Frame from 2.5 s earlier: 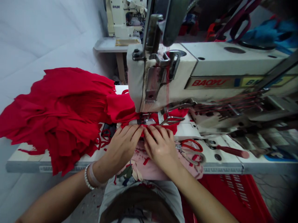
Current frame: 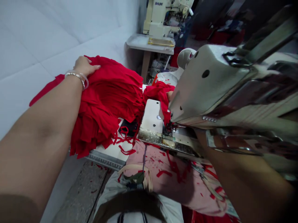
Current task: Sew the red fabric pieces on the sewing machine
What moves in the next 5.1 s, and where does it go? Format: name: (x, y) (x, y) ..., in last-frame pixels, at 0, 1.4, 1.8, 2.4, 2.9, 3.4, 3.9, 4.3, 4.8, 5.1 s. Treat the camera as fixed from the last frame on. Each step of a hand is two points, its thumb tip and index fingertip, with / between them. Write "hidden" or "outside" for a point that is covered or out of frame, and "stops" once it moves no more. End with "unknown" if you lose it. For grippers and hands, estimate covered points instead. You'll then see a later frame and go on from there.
red fabric piece: (100, 67) (159, 102) (159, 114) (158, 118) (158, 116) (164, 119) (161, 119) (157, 114) stops

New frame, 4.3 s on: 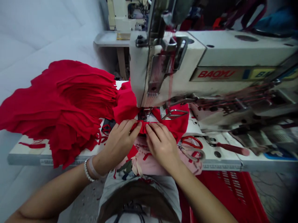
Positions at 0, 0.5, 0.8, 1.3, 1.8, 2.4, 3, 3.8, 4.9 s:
red fabric piece: (127, 105) (127, 106) (127, 105) (128, 105) (127, 106) (128, 103) (128, 103) (125, 98) (128, 102)
left hand: (134, 132)/(141, 123) (137, 132)/(142, 124) (137, 132)/(142, 124) (135, 131)/(143, 122) (135, 129)/(142, 123) (135, 126)/(142, 120) (135, 127)/(136, 120) (65, 82)/(79, 78) (138, 134)/(143, 124)
right hand: (149, 135)/(146, 126) (149, 133)/(144, 124) (149, 133)/(144, 125) (147, 132)/(144, 123) (147, 127)/(143, 123) (150, 127)/(145, 121) (154, 136)/(149, 129) (140, 135)/(137, 130) (149, 135)/(145, 125)

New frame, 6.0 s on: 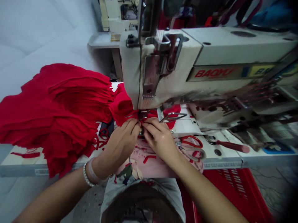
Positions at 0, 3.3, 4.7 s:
red fabric piece: hidden (121, 116) (123, 110)
left hand: (134, 134)/(139, 125) (57, 105)/(73, 96) (132, 136)/(139, 126)

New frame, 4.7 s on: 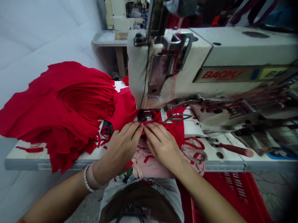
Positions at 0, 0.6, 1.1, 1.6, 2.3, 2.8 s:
left hand: (134, 135)/(141, 125) (135, 131)/(142, 126) (132, 129)/(130, 123) (85, 122)/(89, 125) (134, 136)/(141, 125) (138, 138)/(142, 126)
right hand: (148, 136)/(144, 127) (148, 130)/(143, 124) (156, 138)/(152, 130) (162, 142)/(155, 135) (156, 133)/(152, 125) (147, 137)/(145, 127)

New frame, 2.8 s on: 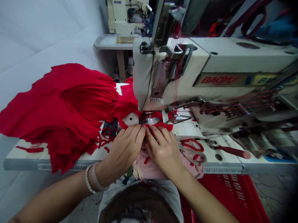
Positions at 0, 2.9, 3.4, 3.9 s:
red fabric piece: hidden (127, 106) (127, 114) (128, 115)
left hand: (139, 139)/(144, 127) (121, 117)/(119, 116) unknown
right hand: (148, 138)/(146, 129) (180, 132)/(181, 125) (205, 167)/(197, 145) (240, 180)/(226, 174)

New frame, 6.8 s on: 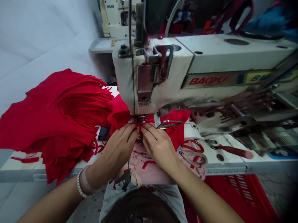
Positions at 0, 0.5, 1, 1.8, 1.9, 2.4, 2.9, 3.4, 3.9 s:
left hand: (132, 139)/(139, 129) (130, 134)/(139, 128) (132, 135)/(138, 128) (79, 128)/(80, 124) (45, 132)/(52, 130) (130, 137)/(134, 131) (133, 142)/(138, 132) (132, 139)/(139, 130) (132, 136)/(138, 129)
right hand: (144, 135)/(140, 128) (146, 134)/(140, 127) (146, 135)/(139, 127) (186, 146)/(193, 140) (152, 145)/(146, 140) (148, 141)/(146, 131) (143, 142)/(140, 132) (144, 139)/(140, 131) (144, 134)/(140, 129)

